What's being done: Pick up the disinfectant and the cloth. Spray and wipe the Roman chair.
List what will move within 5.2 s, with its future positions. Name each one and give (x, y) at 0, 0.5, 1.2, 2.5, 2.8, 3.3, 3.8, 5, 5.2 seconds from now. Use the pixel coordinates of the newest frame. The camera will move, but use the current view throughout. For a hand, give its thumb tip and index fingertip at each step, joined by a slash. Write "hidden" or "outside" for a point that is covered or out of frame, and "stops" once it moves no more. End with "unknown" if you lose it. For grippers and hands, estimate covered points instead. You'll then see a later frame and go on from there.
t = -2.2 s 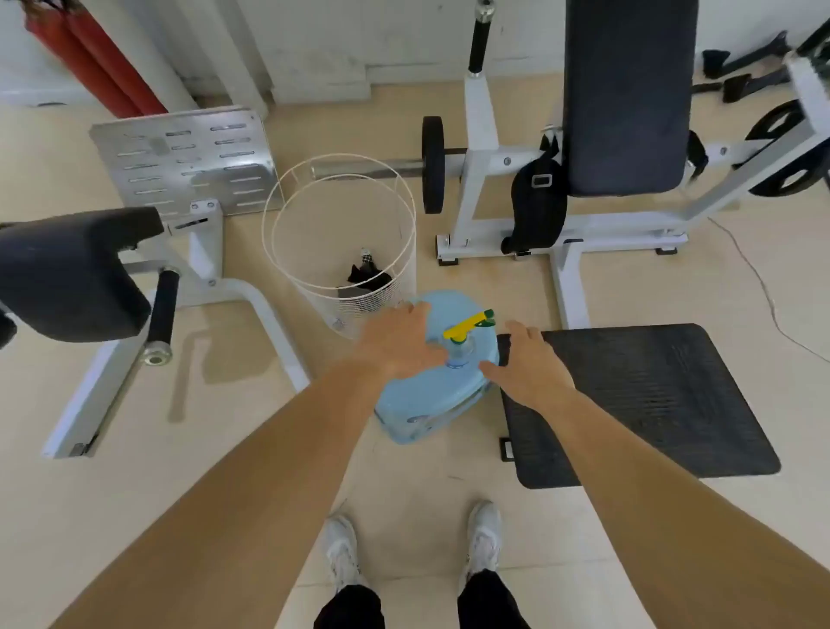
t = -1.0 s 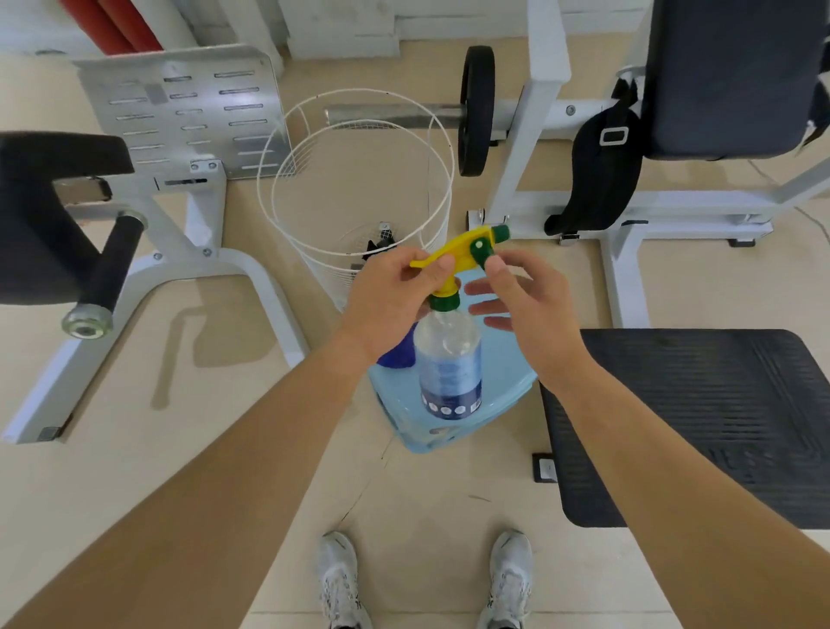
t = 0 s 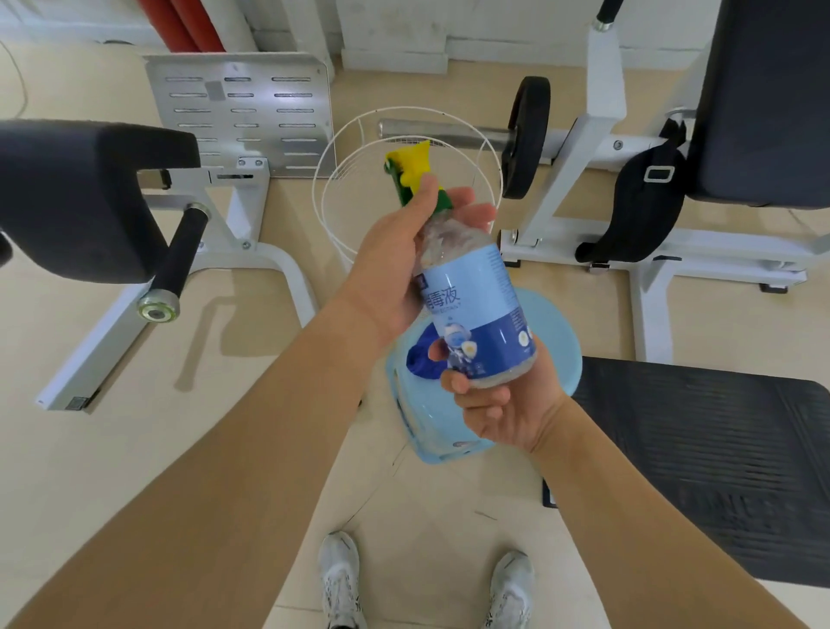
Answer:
disinfectant spray bottle with yellow-green trigger: (460, 272) (440, 269) (420, 271) (342, 302) (356, 277) (196, 165) outside outside outside
blue cleaning cloth: (424, 354) (424, 354) hidden (451, 330) (449, 348) (362, 310) outside outside outside
left hand: (435, 186)/(470, 211) (430, 193)/(442, 212) (403, 191)/(431, 201) (364, 268)/(378, 237) (360, 242)/(373, 212) (212, 119)/(229, 84) outside outside outside
right hand: (478, 320)/(416, 351) (479, 292)/(410, 329) (451, 306)/(401, 323) (411, 327)/(417, 334) (414, 339)/(462, 320) (326, 271)/(314, 269) outside outside outside

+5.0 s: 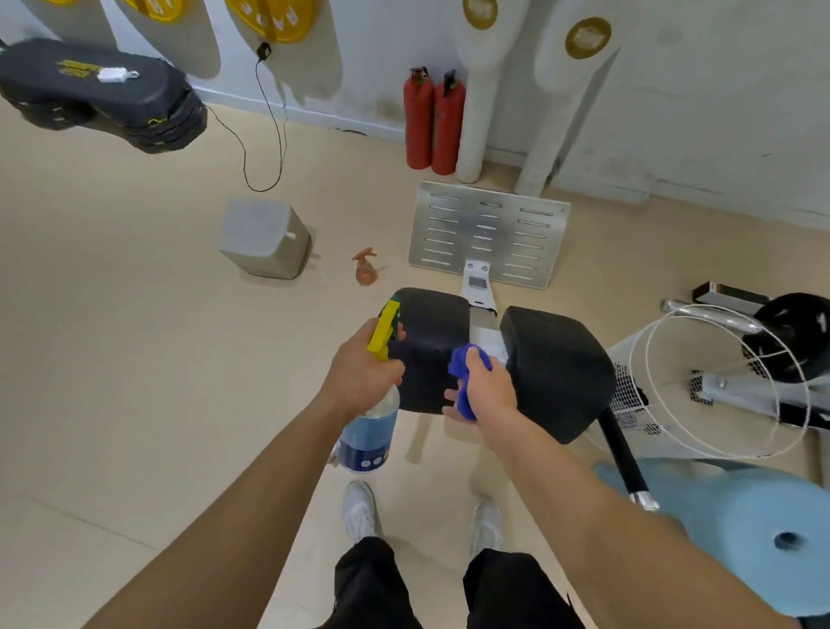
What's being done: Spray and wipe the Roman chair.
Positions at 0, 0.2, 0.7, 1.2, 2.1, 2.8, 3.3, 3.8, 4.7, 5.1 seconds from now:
disinfectant spray bottle with yellow-green trigger: (373, 412) (340, 433) (335, 456) (367, 470) (364, 456) (358, 470) (343, 470) (362, 494) (358, 487) (357, 479)
blue cleaning cloth: (464, 376) (467, 375) (466, 377) (485, 365) (385, 327) (437, 327) (376, 328) (439, 350) (429, 351) (427, 355)
left hand: (398, 367)/(399, 333) (374, 386)/(379, 357) (370, 406)/(372, 385) (393, 418)/(390, 409) (370, 421)/(369, 393) (377, 434)/(375, 414) (365, 435)/(366, 414) (377, 453)/(375, 428) (379, 453)/(384, 433) (375, 452)/(377, 440)
right hand: (469, 352)/(470, 357) (485, 353)/(484, 367) (481, 355)/(481, 373) (499, 348)/(497, 354) (390, 346)/(392, 316) (436, 339)/(446, 315) (390, 347)/(378, 317) (444, 373)/(435, 347) (429, 360)/(432, 347) (426, 364)/(431, 350)

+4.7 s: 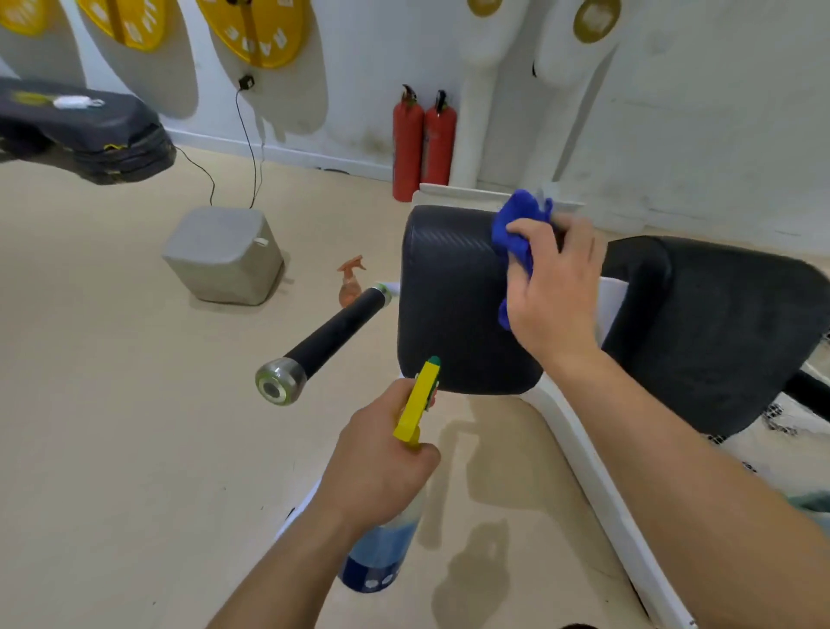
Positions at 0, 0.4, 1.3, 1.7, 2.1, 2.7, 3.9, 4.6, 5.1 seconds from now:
disinfectant spray bottle with yellow-green trigger: (392, 525) (378, 523) (357, 541) (364, 542) (351, 544) (356, 543) (414, 545) (468, 512) (527, 477)
blue cleaning cloth: (519, 233) (515, 244) (411, 348) (389, 260) (399, 373) (381, 367) (467, 383) (539, 371) (604, 399)
left hand: (429, 449)/(438, 404) (411, 463)/(418, 432) (383, 480)/(379, 442) (388, 485)/(387, 441) (376, 483)/(372, 448) (381, 487)/(379, 451) (441, 485)/(440, 452) (495, 453)/(500, 417) (554, 407)/(562, 383)
right hand: (520, 252)/(524, 226) (514, 259)/(520, 237) (452, 393)/(415, 381) (405, 302)/(386, 267) (417, 411)/(403, 405) (399, 395)/(379, 382) (497, 397)/(474, 375) (534, 388)/(529, 373) (598, 402)/(592, 409)

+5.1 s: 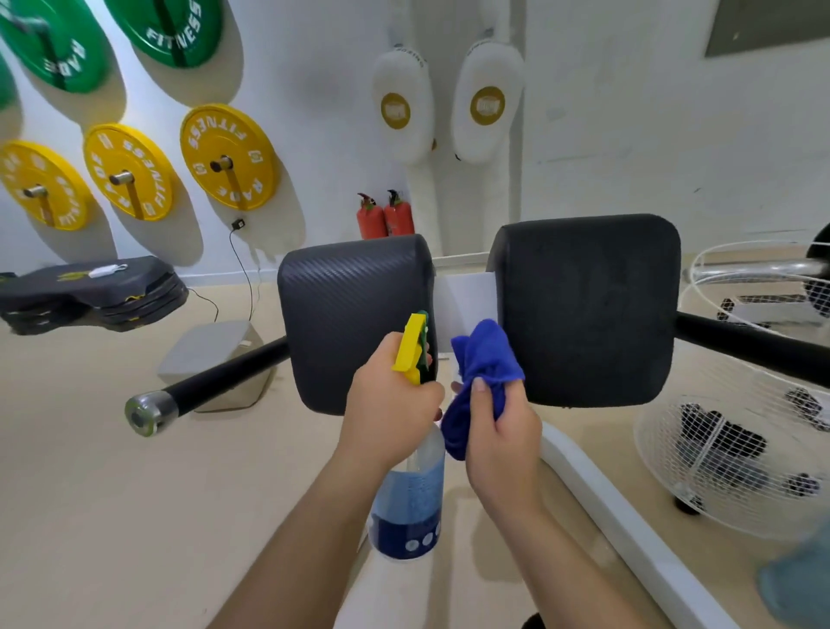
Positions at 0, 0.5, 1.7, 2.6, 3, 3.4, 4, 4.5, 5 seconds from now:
disinfectant spray bottle with yellow-green trigger: (411, 471) (393, 477) (356, 566) (325, 622) (271, 616) (278, 581) (295, 579) (265, 560) (220, 583)
blue cleaning cloth: (481, 374) (440, 236) (449, 443) (423, 400) (308, 412) (379, 428) (356, 472) (332, 290) (280, 380)
left hand: (429, 391)/(428, 363) (404, 401)/(406, 375) (384, 493)/(388, 451) (342, 547)/(342, 500) (288, 543)/(279, 503) (295, 517)/(291, 476) (311, 507)/(305, 467) (285, 489)/(283, 457) (245, 515)/(234, 479)
right hand: (479, 380)/(470, 386) (430, 256)/(427, 237) (450, 441)/(440, 441) (429, 380)/(429, 365) (302, 411)/(298, 396) (351, 430)/(373, 404) (373, 446)/(368, 470) (339, 315)/(341, 309) (288, 393)/(291, 384)

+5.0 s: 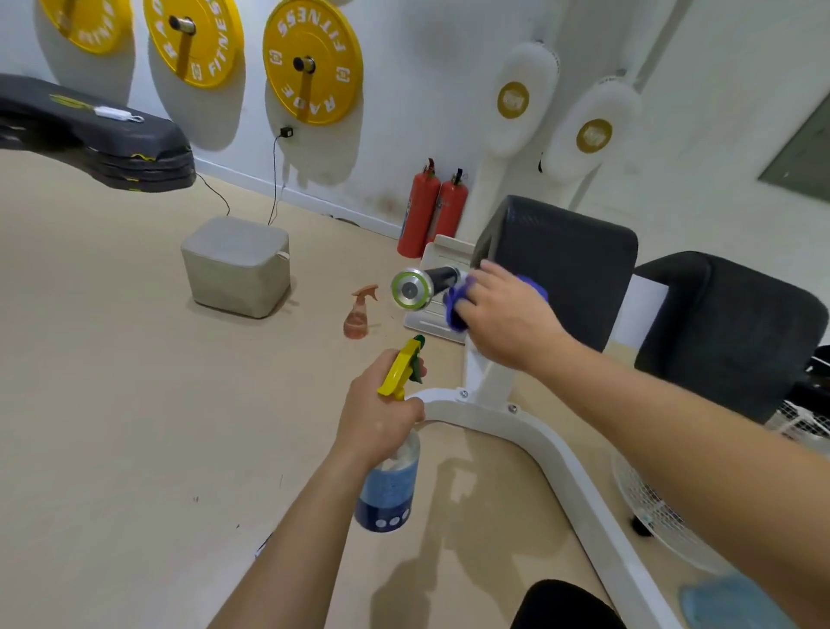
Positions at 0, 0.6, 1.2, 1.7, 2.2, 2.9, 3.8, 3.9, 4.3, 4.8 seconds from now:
disinfectant spray bottle with yellow-green trigger: (393, 462) (403, 457) (441, 453) (436, 456) (361, 420) (380, 419) (352, 445) (347, 449) (339, 441) (337, 408)
blue cleaning cloth: (462, 303) (452, 330) (498, 333) (465, 233) (428, 257) (449, 314) (420, 274) (415, 305) (440, 337) (417, 255)
left hand: (420, 410)/(423, 375) (427, 398)/(437, 363) (450, 380)/(455, 347) (441, 391)/(446, 361) (371, 361)/(369, 321) (391, 360)/(387, 321) (364, 379)/(365, 336) (360, 384)/(364, 340) (348, 379)/(351, 335) (353, 345)/(361, 304)
right hand: (471, 317)/(466, 311) (483, 328)/(474, 316) (529, 348)/(512, 324) (487, 250)/(476, 221) (461, 245)/(442, 231) (443, 322)/(443, 290) (446, 281)/(427, 276) (438, 292)/(431, 287) (475, 307)/(459, 310) (427, 239)/(422, 269)

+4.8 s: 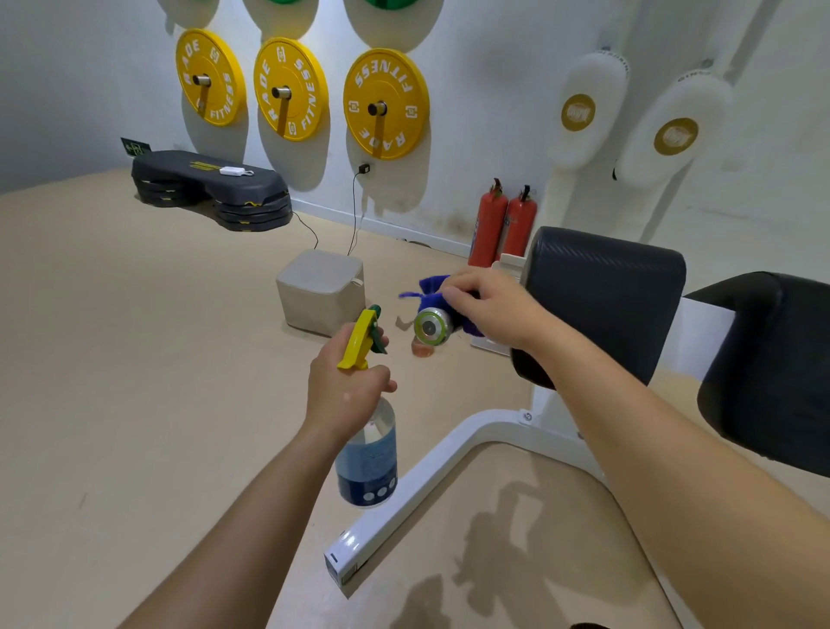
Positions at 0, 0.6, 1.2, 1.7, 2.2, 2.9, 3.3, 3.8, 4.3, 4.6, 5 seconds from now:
disinfectant spray bottle with yellow-green trigger: (368, 432) (374, 428) (383, 443) (378, 433) (387, 441) (487, 496) (633, 507) (715, 522) (710, 490) (682, 493) (689, 499)
blue cleaning cloth: (440, 297) (458, 277) (478, 316) (476, 291) (472, 342) (591, 356) outside outside (803, 407) (810, 404) (763, 309)
left hand: (384, 377)/(390, 342) (387, 374)/(398, 341) (399, 388)/(411, 355) (394, 379)/(407, 349) (404, 388)/(415, 358) (523, 451)/(533, 412) (662, 462)/(697, 434) (754, 471)/(777, 447) (733, 443)/(753, 406) (690, 433)/(722, 407) (701, 438)/(727, 411)
right hand: (448, 282)/(445, 309) (462, 277)/(460, 289) (485, 323)/(471, 307) (480, 297)/(464, 276) (476, 333)/(465, 303) (617, 335)/(597, 312) outside outside (764, 434)/(776, 392) (794, 426)/(771, 388) (730, 366)/(729, 358)

